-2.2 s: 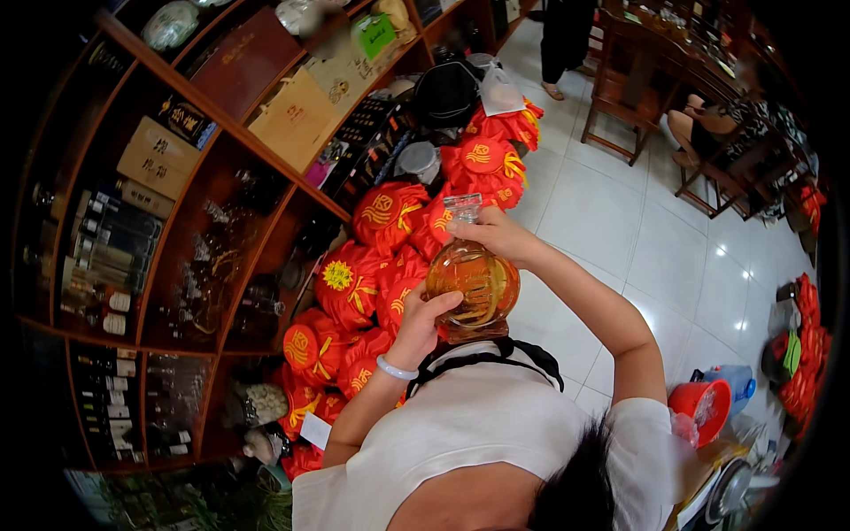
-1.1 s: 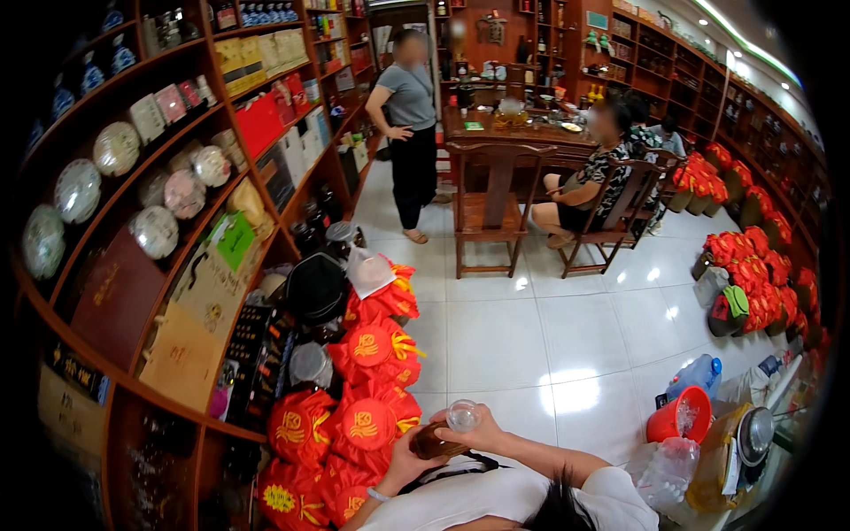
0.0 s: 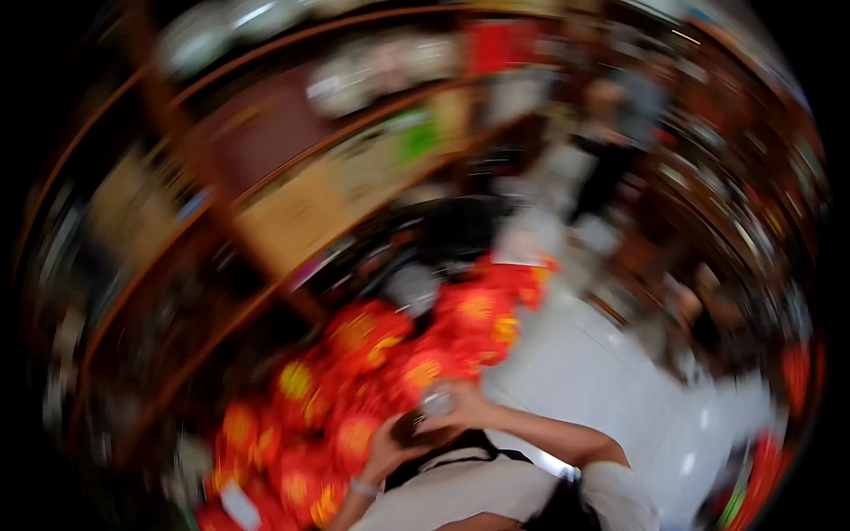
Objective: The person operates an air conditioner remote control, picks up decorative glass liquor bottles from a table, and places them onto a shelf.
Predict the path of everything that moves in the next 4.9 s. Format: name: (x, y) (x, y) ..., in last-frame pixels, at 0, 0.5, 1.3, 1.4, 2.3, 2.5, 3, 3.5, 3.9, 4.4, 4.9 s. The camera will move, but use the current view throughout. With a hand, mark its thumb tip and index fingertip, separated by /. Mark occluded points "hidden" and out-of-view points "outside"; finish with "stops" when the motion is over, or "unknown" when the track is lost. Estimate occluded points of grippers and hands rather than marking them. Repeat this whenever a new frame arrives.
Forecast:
round glass bottle of amber liquor: (422, 422) (224, 368) (138, 289) (142, 286) (192, 264) (196, 262) (199, 258) (199, 258) hidden hidden hidden
left hand: (430, 448)/(417, 417) (279, 392)/(252, 360) (137, 287)/(128, 283) (140, 287)/(130, 284) (144, 284)/(128, 282) (144, 284)/(128, 282) (143, 286)/(127, 284) (139, 294)/(126, 291) (144, 294)/(128, 285) (474, 392)/(469, 387) (478, 377)/(474, 382)
right hand: (424, 428)/(424, 398) (268, 360)/(267, 345) (189, 274)/(176, 273) (189, 268)/(178, 268) (207, 237)/(205, 233) (213, 240)/(211, 237) (222, 236)/(220, 233) (198, 263)/(191, 260) (490, 383)/(491, 374) (571, 477)/(570, 475) (565, 499)/(564, 498)

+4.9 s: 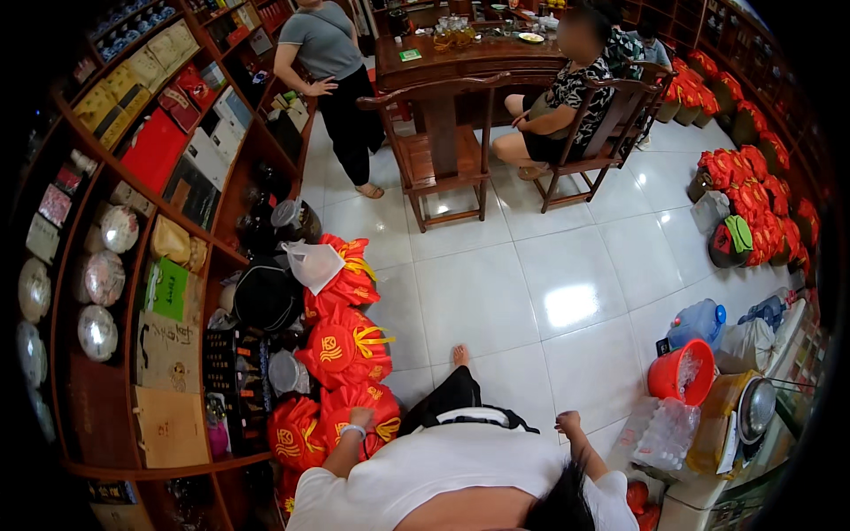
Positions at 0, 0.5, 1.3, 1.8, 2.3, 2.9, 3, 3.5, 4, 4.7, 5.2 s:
round glass bottle of amber liquor with roots: (444, 38) (444, 38) (444, 38) (444, 38) (444, 38) (444, 38) (444, 38) (439, 41) (418, 43) stops
round glass bottle of amber liquor with roots: (464, 36) (464, 36) (464, 36) (464, 36) (464, 36) (464, 36) (464, 36) (464, 36) (458, 37) (444, 41) (433, 40)
left hand: (372, 408)/(373, 414) (402, 297)/(399, 303) (348, 74)/(344, 49) (360, 109)/(358, 110) (337, 124)/(340, 123) (392, 88)/(394, 87) (405, 70)/(406, 70) (446, 41)/(447, 39) (420, 45)/(420, 43) stops
right hand: (558, 418)/(556, 418) (537, 256)/(538, 253) (361, 47)/(366, 28) (418, 102)/(418, 103) (392, 152)/(399, 154) (433, 152)/(435, 156) (429, 162)/(429, 165) (449, 80)/(458, 80) (462, 36)/(469, 35) (440, 42)/(449, 39) (443, 38)/(445, 40)

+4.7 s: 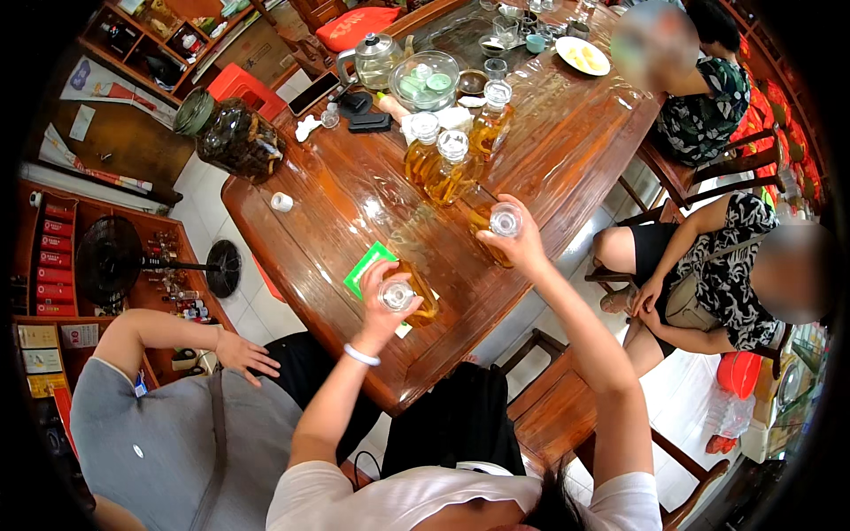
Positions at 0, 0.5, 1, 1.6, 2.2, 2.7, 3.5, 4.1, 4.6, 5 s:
round glass bottle of amber liquor with roots: (410, 295) (422, 306) (544, 461) hidden outside outside (756, 450) (794, 374) (808, 274) (799, 209)
round glass bottle of amber liquor with roots: (494, 234) (537, 330) outside outside outside outside (743, 468) (797, 371) (809, 304) (805, 236)
left hand: (420, 303)/(406, 277) (414, 287)/(409, 278) (531, 412)/(533, 408) unknown
right hand: (480, 238)/(494, 204) (560, 306)/(563, 305) outside outside outside outside (750, 461)/(750, 457) (801, 365)/(800, 366) (811, 301)/(812, 302) (804, 233)/(804, 234)

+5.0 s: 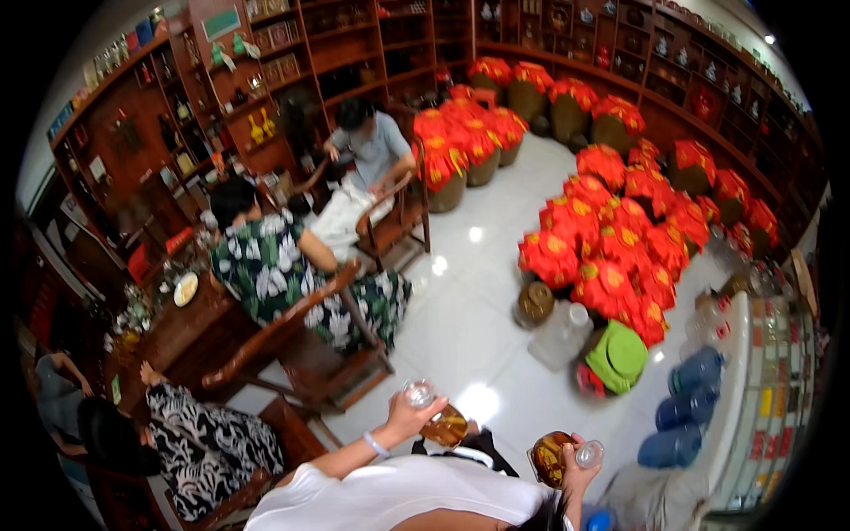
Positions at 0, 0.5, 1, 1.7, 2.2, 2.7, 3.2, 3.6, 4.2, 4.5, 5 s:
round glass bottle of amber liquor with roots: (441, 421) (426, 277) (466, 172) (474, 118) (517, 96) (523, 82) (532, 75) (520, 73) (504, 63) (499, 54) (481, 52)
round glass bottle of amber liquor with roots: (558, 458) (510, 252) (537, 195) (522, 120) (555, 112) (554, 87) (559, 82) (548, 75) (506, 49) (492, 41) (474, 37)
left hand: (439, 400)/(435, 401) (412, 262)/(412, 266) (461, 162)/(460, 167) (467, 112)/(465, 113) (515, 93)/(515, 93) (521, 80)/(520, 80) (531, 74)/(530, 74) (519, 72)/(517, 71) (502, 62)/(501, 63) (497, 53)/(495, 54) (479, 50)/(477, 51)
right hand: (567, 446)/(575, 446) (514, 246)/(521, 245) (542, 187)/(550, 187) (523, 118)/(526, 118) (559, 110)/(562, 110) (557, 86)/(559, 86) (561, 79)/(563, 80) (548, 73)/(550, 73) (506, 46)/(507, 45) (490, 37)/(490, 38) (470, 34)/(469, 35)

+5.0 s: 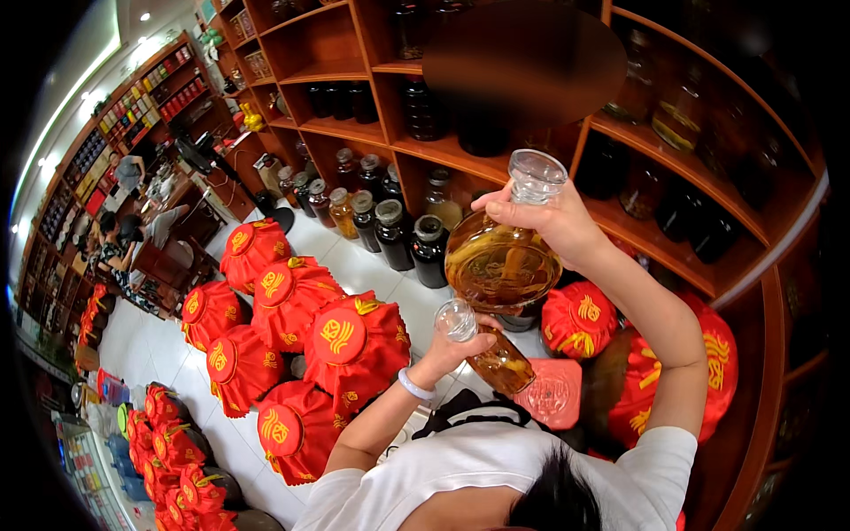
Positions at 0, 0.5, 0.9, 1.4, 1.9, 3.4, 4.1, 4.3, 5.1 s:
round glass bottle of amber liquor with roots: (495, 357) (474, 237) (462, 154) (476, 89) (434, 105) (404, 128) (394, 134) (397, 134) outside
round glass bottle of amber liquor with roots: (505, 256) (454, 135) (449, 77) outside outside outside hidden outside outside
left hand: (489, 341)/(495, 329) (451, 216)/(465, 213) (445, 138)/(454, 134) (468, 77)/(471, 61) (420, 89)/(417, 81) (391, 119)/(387, 115) (379, 121)/(377, 116) (378, 119)/(376, 113) outside
right hand: (494, 208)/(501, 207) (437, 123)/(442, 112) (455, 105)/(471, 76) outside unknown

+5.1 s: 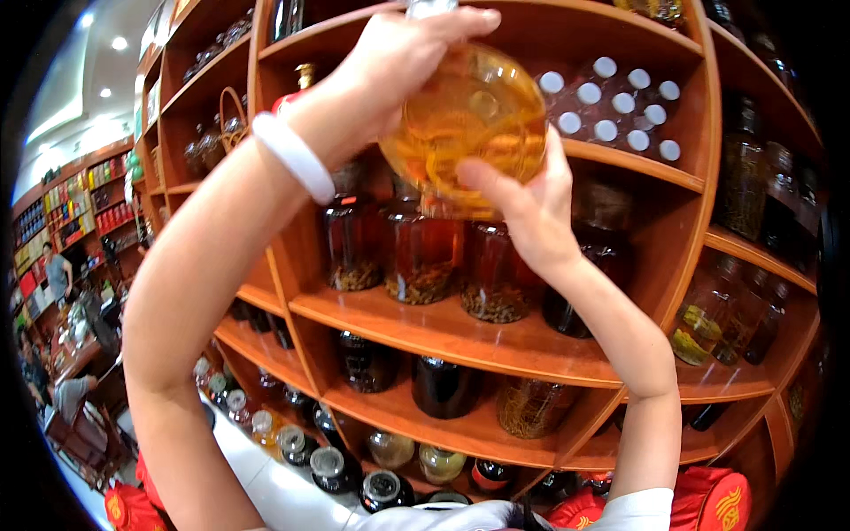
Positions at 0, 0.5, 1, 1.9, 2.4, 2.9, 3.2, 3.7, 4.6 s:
round glass bottle of amber liquor with roots: (465, 126) outside outside outside outside outside outside outside hidden
round glass bottle of amber liquor with roots: (651, 9) (651, 9) (648, 5) outside outside outside outside outside hidden
left hand: (496, 15)/(494, 36) outside outside outside outside outside outside outside (473, 382)/(477, 367)
right hand: (472, 166)/(507, 113) outside (655, 1)/(679, 14) (620, 2)/outside (621, 1)/outside (626, 8)/outside (625, 10)/outside (632, 12)/(661, 0) (626, 267)/(617, 253)

